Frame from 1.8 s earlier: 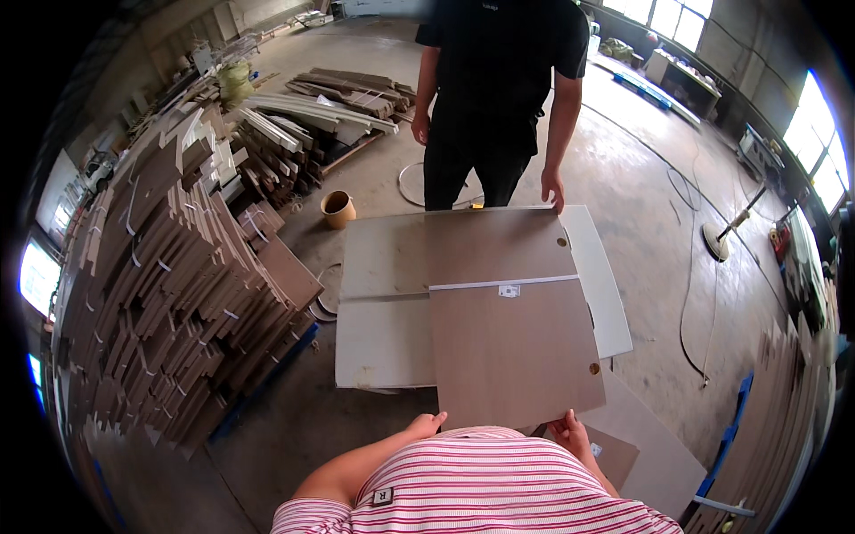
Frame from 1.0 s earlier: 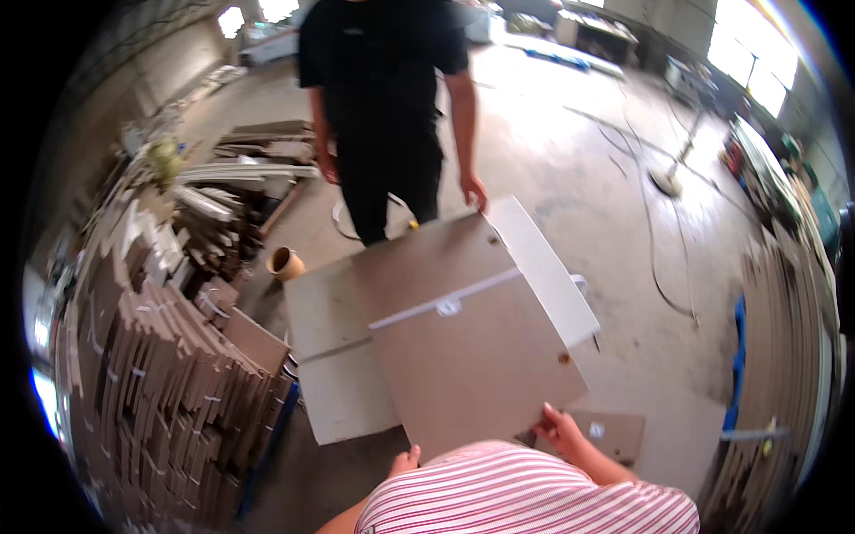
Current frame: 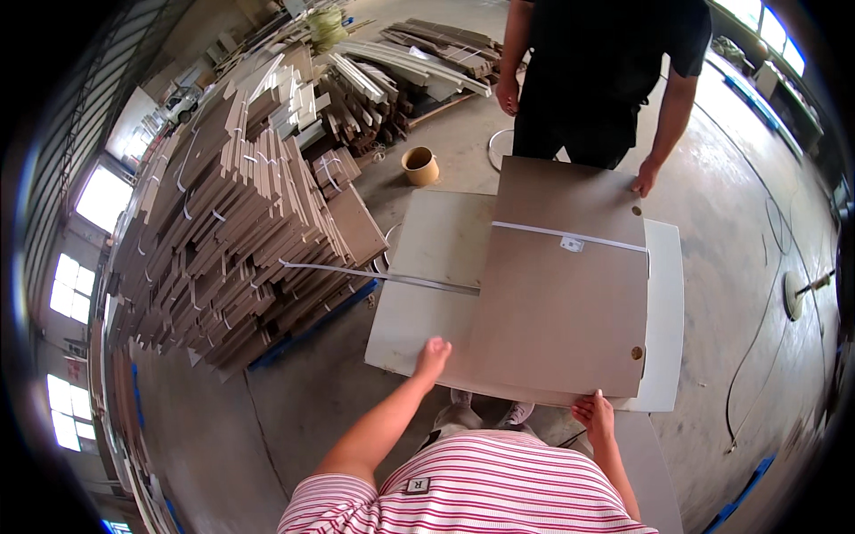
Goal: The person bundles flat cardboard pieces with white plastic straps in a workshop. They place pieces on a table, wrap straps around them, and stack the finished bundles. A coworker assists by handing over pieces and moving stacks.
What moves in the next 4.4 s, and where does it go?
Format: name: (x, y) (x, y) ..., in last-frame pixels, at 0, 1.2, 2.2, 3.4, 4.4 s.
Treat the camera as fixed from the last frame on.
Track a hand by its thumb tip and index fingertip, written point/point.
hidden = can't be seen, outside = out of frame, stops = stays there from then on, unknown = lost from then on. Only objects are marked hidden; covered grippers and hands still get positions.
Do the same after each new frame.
white plastic strap: (381, 275) (522, 291) (551, 270) (573, 302) (573, 302)
left hand: (449, 344)/(438, 339) (371, 268)/(379, 236) (455, 272)/(476, 235) (437, 440)/(455, 439) (417, 487)/(422, 485)
right hand: (601, 390)/(585, 400) (670, 316)/(668, 310) (659, 320)/(676, 307) (465, 516)/(459, 514) (400, 533)/(395, 530)

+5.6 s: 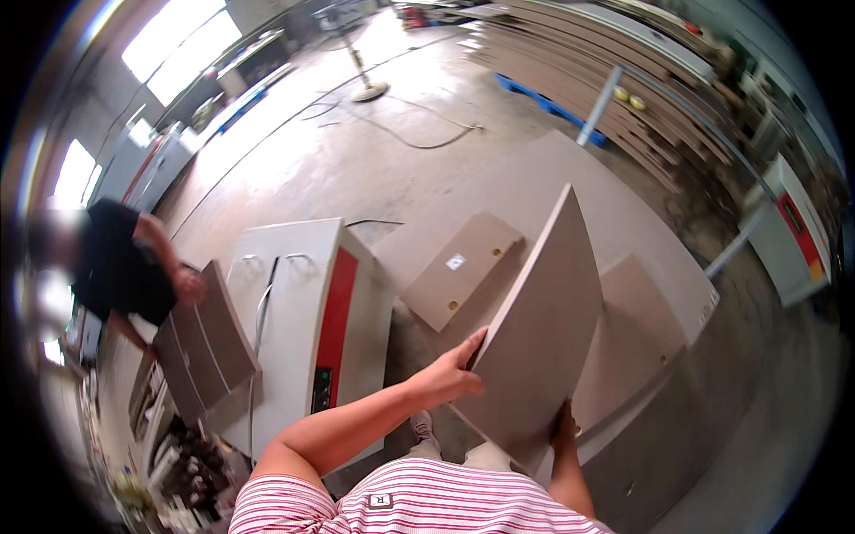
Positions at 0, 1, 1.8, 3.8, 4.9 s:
large brown panel: (537, 334) (281, 380) (299, 360) (273, 358) hidden
large brown panel with label: hidden hidden (593, 350) (490, 325) (300, 352)
left hand: (479, 387)/(486, 329) (344, 481)/(332, 472) (310, 441)/(325, 444) (385, 387)/(384, 402) (336, 445)/(347, 445)
right hand: (570, 400)/(558, 402) (341, 326)/(359, 321) (537, 428)/(548, 431) (580, 422)/(577, 430) (360, 291)/(377, 290)

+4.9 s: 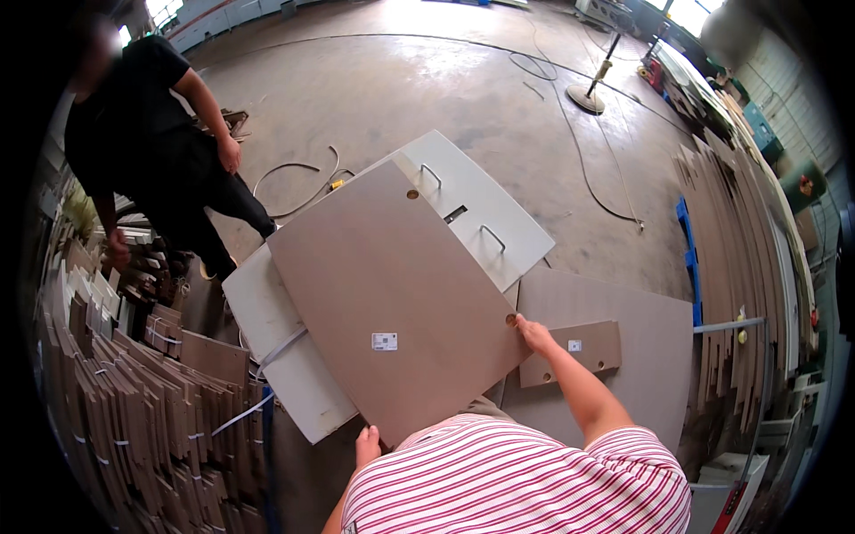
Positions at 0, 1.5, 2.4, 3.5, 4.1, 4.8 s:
large brown panel with label: (390, 300) (406, 287) (406, 287) (398, 289) (402, 279) (402, 280)
white plastic strap: (271, 363) (367, 269) (378, 264) (389, 258) stops
left hand: (372, 426)/(378, 428) (319, 292)/(320, 267) (291, 376)/(258, 354) (419, 423)/(420, 438) (421, 415)/(421, 428) (421, 415)/(420, 429)
right hand: (514, 321)/(519, 325) (418, 239)/(409, 232) (460, 201)/(454, 199) (532, 287)/(524, 306) stops

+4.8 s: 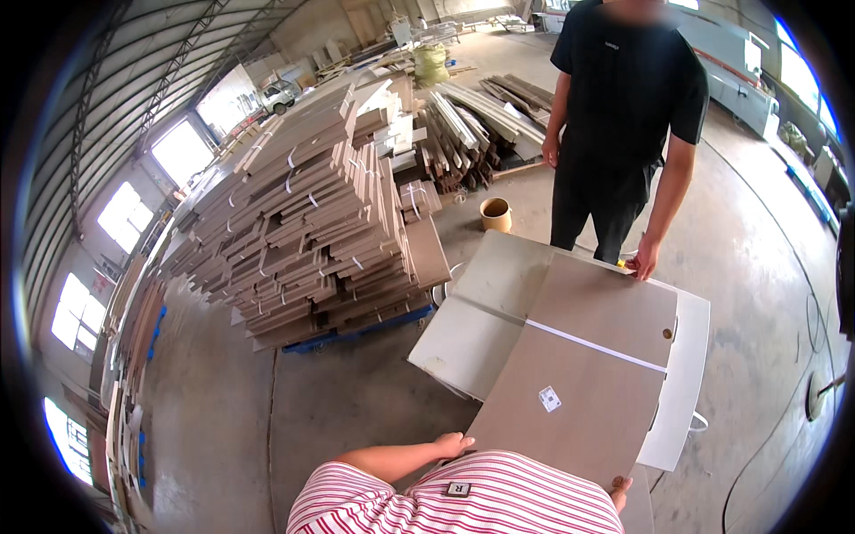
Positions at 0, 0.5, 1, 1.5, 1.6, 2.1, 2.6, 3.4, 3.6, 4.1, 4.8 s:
large brown panel with label: (585, 371) (581, 379) (588, 373) (602, 336) (609, 329) stops
white plastic strap: (596, 347) (601, 347) (606, 335) (615, 295) (626, 282) stops
white plastic strap: hidden hidden (445, 300) (445, 300) (445, 300) (481, 286) (582, 325) (588, 329) (596, 325) (594, 317) (594, 317)
left hand: (474, 438)/(459, 443) (466, 442)/(448, 449) (471, 423)/(456, 434) (463, 344)/(454, 341) (454, 325)/(430, 318) (488, 255)/(482, 240) (474, 248)/(493, 229) (505, 276)/(520, 249) (511, 281)/(524, 256) (544, 411)/(568, 411) (560, 503)/(577, 497)
right hand: (632, 478)/(609, 482) (627, 482)/(613, 485) (632, 468)/(618, 483) (618, 423)/(626, 419) (605, 430)/(613, 426) (597, 381)/(600, 373) (683, 367)/(684, 360) (679, 381)/(689, 378) (664, 454)/(669, 455) (490, 529)/(484, 532) (526, 533)/outside

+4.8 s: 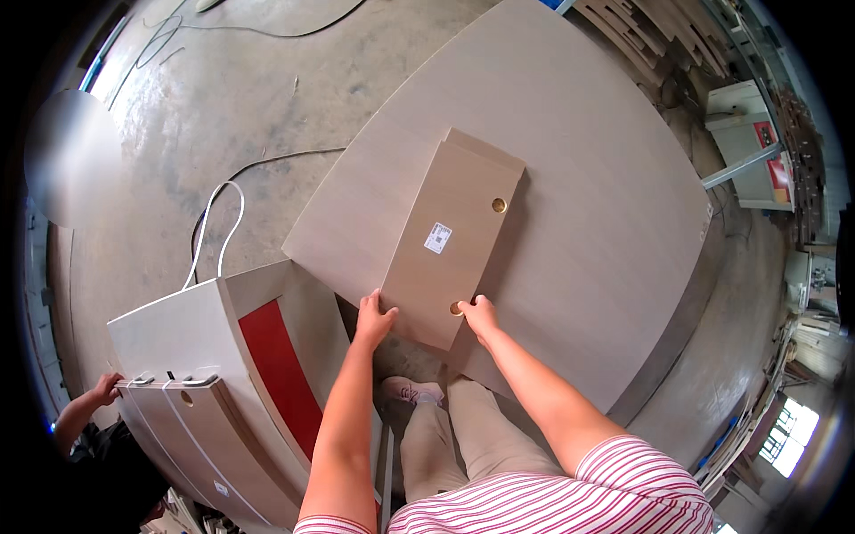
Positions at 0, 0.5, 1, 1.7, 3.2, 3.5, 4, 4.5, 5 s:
pair of narrow brown panels: (452, 243) (471, 269) (457, 329) (218, 495) (227, 489) (214, 428) (206, 398) (194, 410) (192, 412)
white plastic strap: hidden hidden hidden (296, 514) (296, 514) (296, 514) (296, 514) (296, 514) outside
left hand: (392, 310)/(373, 288) (434, 344)/(423, 342) (459, 425)/(444, 415) outside/(230, 505) (233, 524)/(231, 515) (236, 450)/(240, 445) (241, 426)/(236, 422) (268, 479)/(273, 478) outside
right hand: (459, 305)/(468, 306) (503, 304)/(501, 313) (523, 345)/(516, 320) (401, 516)/(341, 443) (237, 486)/(229, 457) (231, 424)/(207, 408) (266, 410)/(218, 413) (246, 398)/(208, 397) (242, 468)/(225, 466)

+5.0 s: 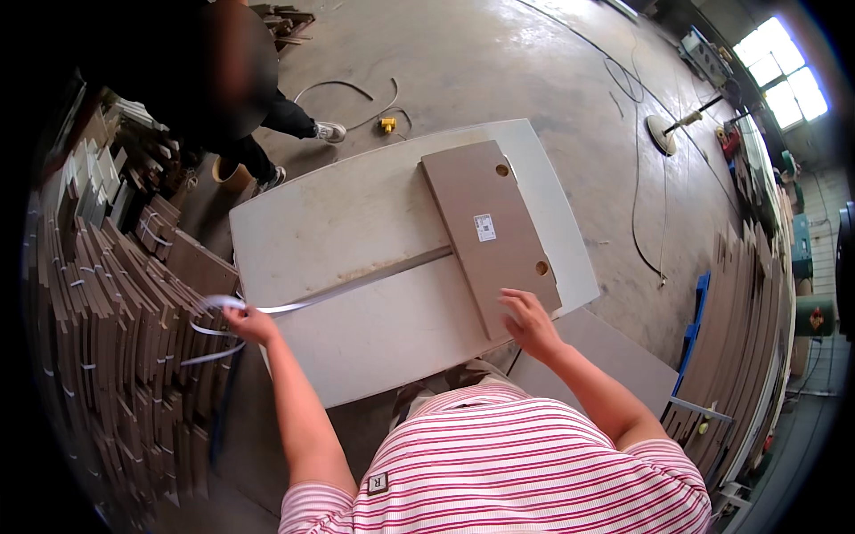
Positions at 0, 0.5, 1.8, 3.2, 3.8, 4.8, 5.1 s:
white plastic strap: (254, 311) (402, 267) (609, 241) (558, 254) (612, 245) stops
left hand: (246, 306)/(230, 300) (199, 334)/(182, 306) (113, 441)/(68, 395) (173, 372)/(156, 342) (348, 311)/(330, 301) (487, 329)/(482, 326) (486, 328)/(480, 326)
right hand: (507, 320)/(504, 300) (524, 224)/(519, 221) (580, 204)/(577, 201) (534, 212)/(533, 212) (540, 272)/(545, 269) (544, 297)/(546, 294) (542, 296)/(545, 293)

